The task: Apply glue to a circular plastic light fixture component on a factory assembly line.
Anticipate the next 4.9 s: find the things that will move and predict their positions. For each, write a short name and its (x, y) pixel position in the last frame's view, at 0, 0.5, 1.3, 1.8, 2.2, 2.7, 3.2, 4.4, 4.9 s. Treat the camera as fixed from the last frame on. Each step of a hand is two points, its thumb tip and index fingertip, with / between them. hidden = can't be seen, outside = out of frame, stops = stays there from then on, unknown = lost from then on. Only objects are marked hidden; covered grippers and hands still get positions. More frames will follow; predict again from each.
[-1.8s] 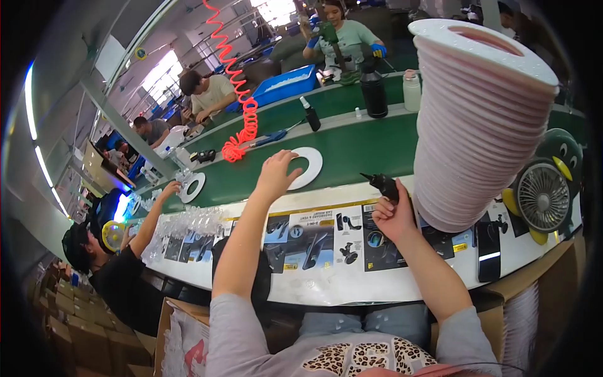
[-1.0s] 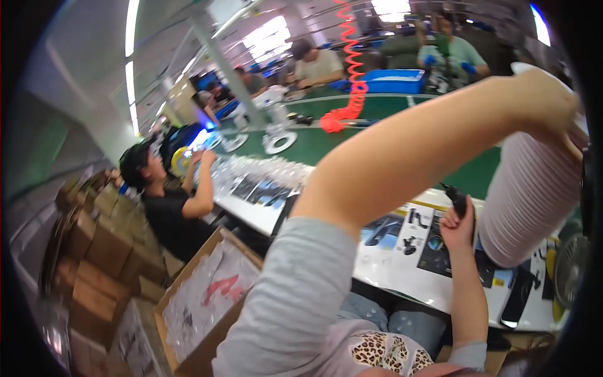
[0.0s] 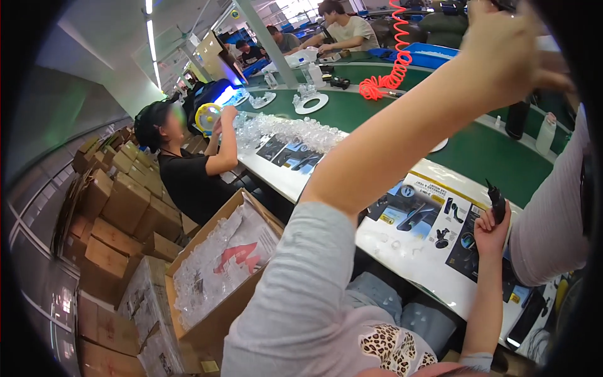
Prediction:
black glue bottle: (497, 203) (502, 197) (488, 202) (490, 207) (479, 215) (473, 217) (471, 213) stops
short stack of white plastic rings: hidden (415, 196) (435, 210) stops
white plastic ring: hidden (417, 195) (437, 224) stops
right hand: (507, 201)/(498, 215) (511, 193)/(499, 202) (499, 194)/(489, 204) (501, 197)/(490, 204) (474, 212)/(480, 205) (466, 217)/(471, 207) (465, 211)/(467, 206) (461, 216)/(466, 209) (459, 216)/(464, 208)

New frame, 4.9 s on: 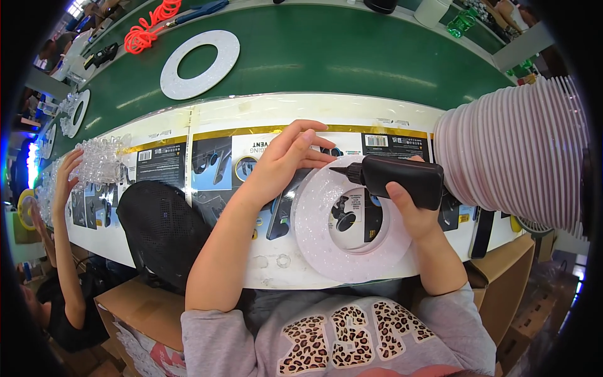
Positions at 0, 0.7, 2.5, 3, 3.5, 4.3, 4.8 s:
black glue bottle: (397, 181) (393, 179) (373, 203) (383, 199) (387, 209) (388, 206) (391, 205)
right hand: (383, 186)/(385, 167) (380, 184)/(384, 168) (356, 218)/(362, 200) (366, 210)/(371, 191) (370, 218)/(374, 204) (371, 213)/(374, 200) (377, 212)/(379, 196)

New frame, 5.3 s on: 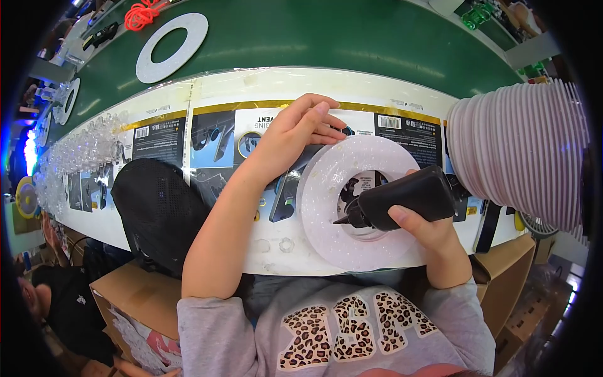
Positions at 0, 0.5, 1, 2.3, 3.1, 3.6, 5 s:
black glue bottle: (401, 201) (397, 200) (406, 199) (398, 201) (379, 223) (379, 220) (379, 214)
right hand: (388, 212)/(388, 191) (385, 212)/(385, 191) (393, 209)/(396, 185) (382, 217)/(384, 197) (364, 242)/(367, 222) (365, 239)/(367, 219) (366, 232)/(367, 212)

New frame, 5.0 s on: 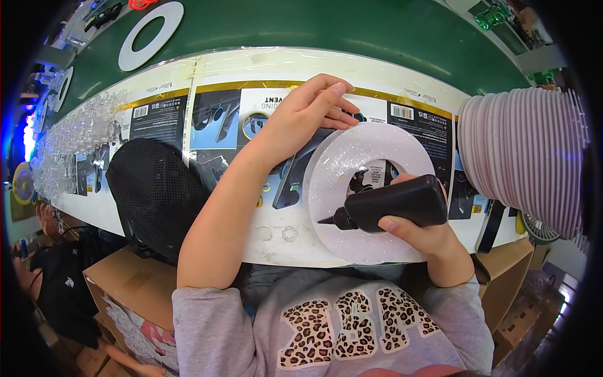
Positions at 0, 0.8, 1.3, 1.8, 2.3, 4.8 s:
black glue bottle: (391, 205) (409, 195) (447, 197) (457, 281) (433, 277) (438, 265)
right hand: (377, 224)/(378, 203) (394, 216)/(398, 179) (433, 214)/(435, 164) (443, 283)/(469, 254) (425, 274)/(439, 257) (434, 262)/(445, 245)

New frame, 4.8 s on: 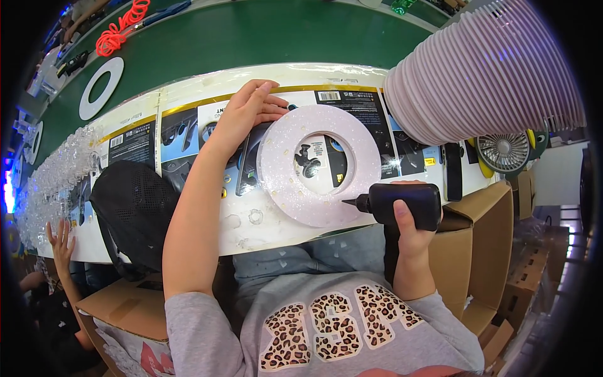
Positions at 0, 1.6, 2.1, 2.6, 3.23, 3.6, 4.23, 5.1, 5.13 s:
black glue bottle: (399, 205) (403, 221) (395, 226) (391, 223) (402, 196) (412, 169) (414, 173) (409, 165) (409, 163)
white plastic ring: (321, 165) (321, 165) (321, 165) (321, 165) (321, 165) (321, 165) (316, 164) (216, 34) (216, 34)
right hand: (394, 202)/(399, 185) (398, 224)/(402, 203) (392, 232)/(393, 207) (385, 224)/(388, 207) (412, 187)/(407, 171) (423, 158)/(407, 156) (424, 162)/(410, 153) (424, 157)/(405, 155) (425, 157)/(407, 157)

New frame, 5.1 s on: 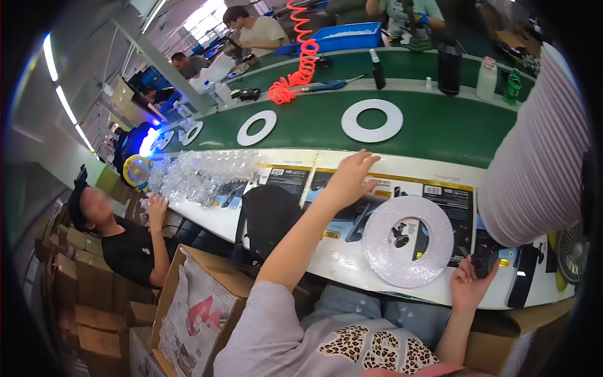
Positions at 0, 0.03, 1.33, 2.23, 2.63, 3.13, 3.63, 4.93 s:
black glue bottle: (481, 261) (482, 260) (494, 251) (492, 245) (491, 226) (453, 219) (452, 199) (450, 201)
short stack of white plastic rings: (408, 241) (408, 241) (408, 241) (408, 241) (408, 241) (408, 241) (407, 242) (392, 224)
left hand: (372, 178)/(376, 152) (373, 178)/(376, 153) (386, 170)/(383, 165) (383, 169)/(381, 165) (382, 174)/(380, 165) (376, 171)/(376, 164) (398, 227)/(402, 195) (388, 206)/(394, 182)
right hand: (497, 256)/(480, 252) (498, 256)/(481, 254) (511, 246)/(488, 231) (508, 240)/(486, 227) (503, 215)/(482, 205) (458, 212)/(459, 194) (459, 190)/(452, 180) (444, 198)/(449, 186)

